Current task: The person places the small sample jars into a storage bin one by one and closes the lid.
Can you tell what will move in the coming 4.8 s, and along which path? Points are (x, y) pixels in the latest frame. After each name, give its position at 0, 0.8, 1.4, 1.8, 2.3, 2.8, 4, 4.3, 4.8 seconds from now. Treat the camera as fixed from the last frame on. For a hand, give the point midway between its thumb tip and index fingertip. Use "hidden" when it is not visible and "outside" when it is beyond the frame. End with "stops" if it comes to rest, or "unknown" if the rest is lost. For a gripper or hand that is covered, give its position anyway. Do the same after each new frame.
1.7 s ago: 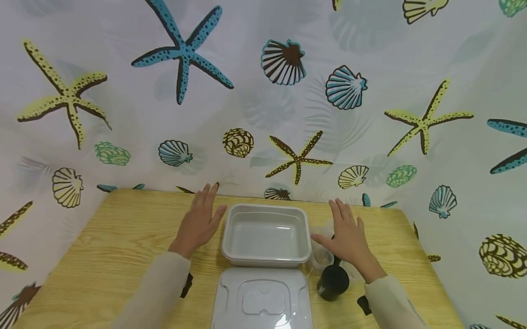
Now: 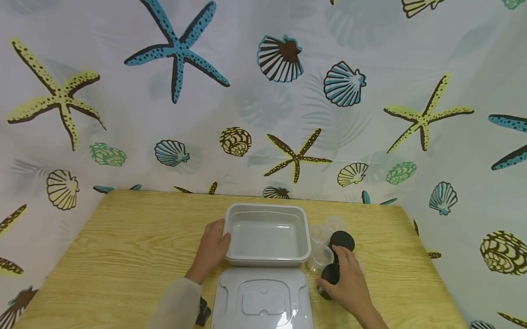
black jar with lid: (329, 279) (329, 279) (328, 283) (328, 283) (329, 284) (329, 282) (322, 277) (321, 270) (315, 260)
right hand: (305, 251) (304, 260) (306, 268) (306, 268) (305, 267) (305, 266) (299, 261) (299, 255) (294, 247)

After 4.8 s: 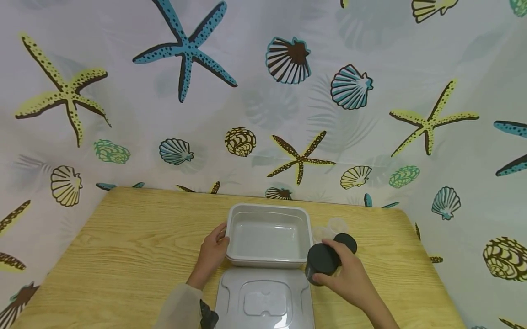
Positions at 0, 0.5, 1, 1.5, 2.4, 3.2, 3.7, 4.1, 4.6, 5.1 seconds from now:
black jar with lid: (321, 262) (315, 256) (305, 248) (295, 241) (282, 233) (267, 229) (260, 228) (255, 228) (252, 227) (251, 227)
right hand: (298, 248) (292, 242) (284, 234) (275, 228) (263, 221) (250, 218) (244, 217) (240, 216) (237, 216) (235, 216)

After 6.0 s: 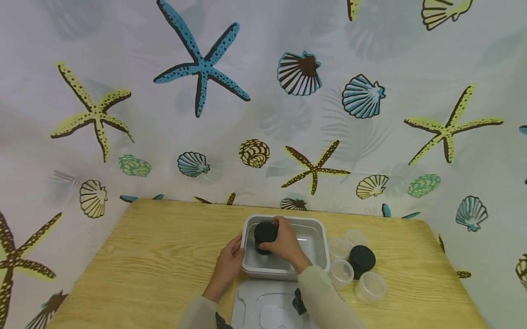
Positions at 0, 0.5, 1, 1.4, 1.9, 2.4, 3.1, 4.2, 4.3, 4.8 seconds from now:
right hand: (253, 224) (257, 223) (265, 226) (271, 228) (279, 231) (288, 236) (302, 246) (324, 253) (326, 254) (334, 260)

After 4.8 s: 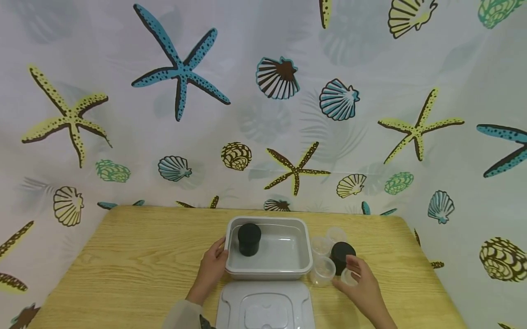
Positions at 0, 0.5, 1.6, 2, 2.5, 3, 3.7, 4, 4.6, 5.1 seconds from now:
clear plastic jar: (350, 279) (350, 279) (350, 279) (352, 282) (352, 282) (353, 281) (356, 279) (355, 278) (354, 270) (348, 259)
right hand: (318, 257) (327, 261) (332, 265) (330, 267) (329, 267) (330, 267) (332, 264) (332, 264) (332, 255) (327, 246)

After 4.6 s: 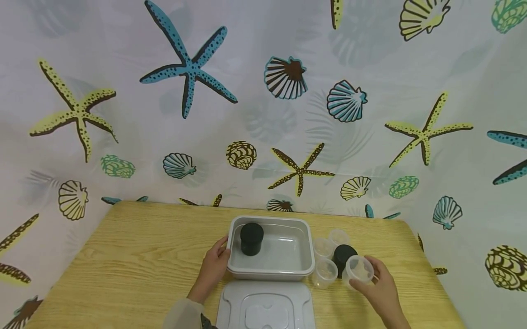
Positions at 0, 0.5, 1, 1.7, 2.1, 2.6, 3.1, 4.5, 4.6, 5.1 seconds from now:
clear plastic jar: (357, 272) (352, 261) (345, 255) (333, 248) (325, 246) (315, 244) (303, 246) (273, 250) (271, 250) (265, 252)
right hand: (334, 257) (330, 247) (323, 241) (312, 236) (305, 234) (294, 234) (283, 236) (257, 241) (255, 241) (249, 243)

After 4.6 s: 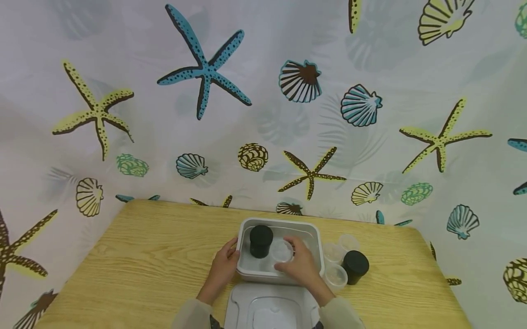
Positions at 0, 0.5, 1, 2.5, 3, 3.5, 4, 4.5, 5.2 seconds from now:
clear plastic jar: (281, 253) (274, 255) (270, 256) (257, 260) stops
right hand: (265, 244) (259, 245) (254, 247) (246, 251) (246, 251) (246, 252) (249, 250) (260, 246) (275, 244)

